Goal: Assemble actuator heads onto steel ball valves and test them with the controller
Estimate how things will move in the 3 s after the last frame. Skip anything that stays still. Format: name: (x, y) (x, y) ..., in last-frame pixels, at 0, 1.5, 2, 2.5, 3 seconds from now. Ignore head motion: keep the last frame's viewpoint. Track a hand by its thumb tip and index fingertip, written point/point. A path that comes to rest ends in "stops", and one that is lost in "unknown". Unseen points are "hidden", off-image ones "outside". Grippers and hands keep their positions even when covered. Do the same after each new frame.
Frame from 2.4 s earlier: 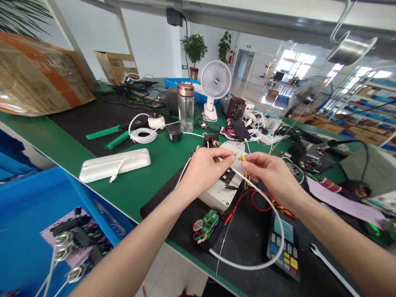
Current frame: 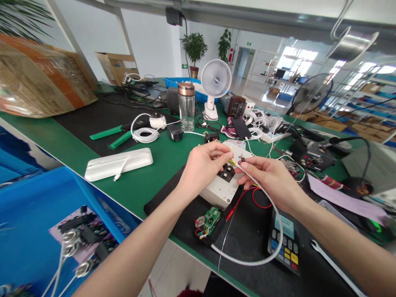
white actuator cable: (281, 236) (284, 244) (269, 260) (268, 257) (268, 256)
red alligator clip lead: (231, 214) (231, 214) (231, 214) (249, 167) (248, 165)
yellow alligator clip lead: (233, 163) (234, 166) (236, 168) (243, 169) (243, 168)
left hand: (235, 155)/(232, 155) (235, 159)/(235, 157) (236, 162)/(237, 161) (237, 166)/(240, 165) (238, 166)/(241, 166)
right hand: (239, 163)/(236, 165) (240, 206)/(237, 207) (235, 213)/(233, 214) (248, 171)/(246, 168) (247, 169)/(246, 167)

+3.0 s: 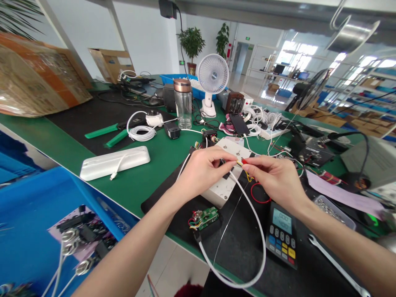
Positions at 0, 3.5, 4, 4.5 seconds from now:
black actuator head with circuit board: (205, 221) (207, 249) outside outside
white actuator cable: (264, 252) (273, 212) (280, 227) (266, 229)
left hand: (234, 163)/(238, 163) (216, 280)/(218, 218) (199, 279)/(233, 279) outside

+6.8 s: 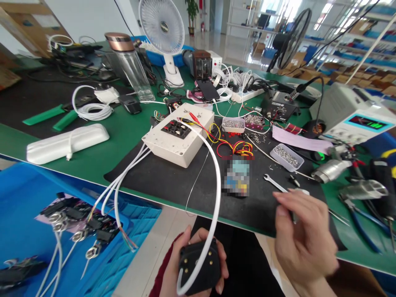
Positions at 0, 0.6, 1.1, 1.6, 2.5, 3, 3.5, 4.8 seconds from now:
black actuator head with circuit board: (199, 266) (213, 257) (210, 257) (205, 259) (220, 258) (224, 268) (207, 275) (208, 264)
white actuator cable: (218, 186) (238, 177) (239, 174) (234, 174) (268, 169) (268, 183) (232, 191) (238, 195)
steel ball valve: hidden (298, 209) (285, 215) hidden hidden hidden (279, 280) (261, 270)
left hand: (198, 227)/(214, 246) (204, 224)/(224, 235) (205, 226)/(227, 230) (198, 225)/(222, 232) (199, 225)/(228, 231) (194, 239)/(228, 233) (197, 258)/(211, 238) (209, 258)/(216, 234)
right hand: (284, 209)/(283, 200) (290, 210)/(302, 193) (269, 211)/(272, 185) (243, 186)/(239, 177) unknown

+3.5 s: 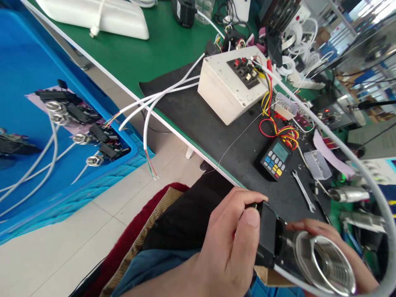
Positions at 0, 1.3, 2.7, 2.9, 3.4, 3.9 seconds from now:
black actuator head with circuit board: (265, 234) (260, 224) (254, 219) (254, 216) (253, 214) (254, 210)
white actuator cable: (362, 169) (327, 176) (320, 176) (321, 177) (324, 176) (307, 170)
steel ball valve: (319, 262) (295, 247) (280, 237) (279, 235) (279, 234) (287, 231)
left hand: (253, 215)/(269, 203) (259, 219)/(273, 201) (251, 202)/(261, 196) (251, 198)/(261, 199) (246, 191)/(260, 192) (250, 240)/(251, 179)
right hand: (304, 282)/(300, 235) (280, 262)/(287, 223) (261, 256)/(274, 215) (260, 253)/(274, 214) (259, 253)/(275, 212) (301, 226)/(275, 222)

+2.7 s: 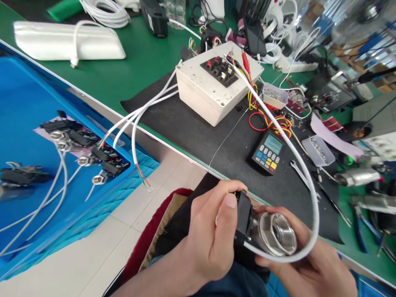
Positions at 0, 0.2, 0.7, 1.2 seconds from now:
black actuator head with circuit board: (241, 219) (241, 216) (239, 215) (244, 209)
white actuator cable: (303, 167) (305, 169) (306, 167) (294, 162)
left hand: (235, 203)/(250, 195) (235, 199)/(250, 198) (229, 193)/(248, 191) (243, 239)/(236, 179)
right hand: (258, 254)/(268, 212) (255, 251)/(267, 210) (255, 251)/(267, 208) (288, 222)/(269, 219)

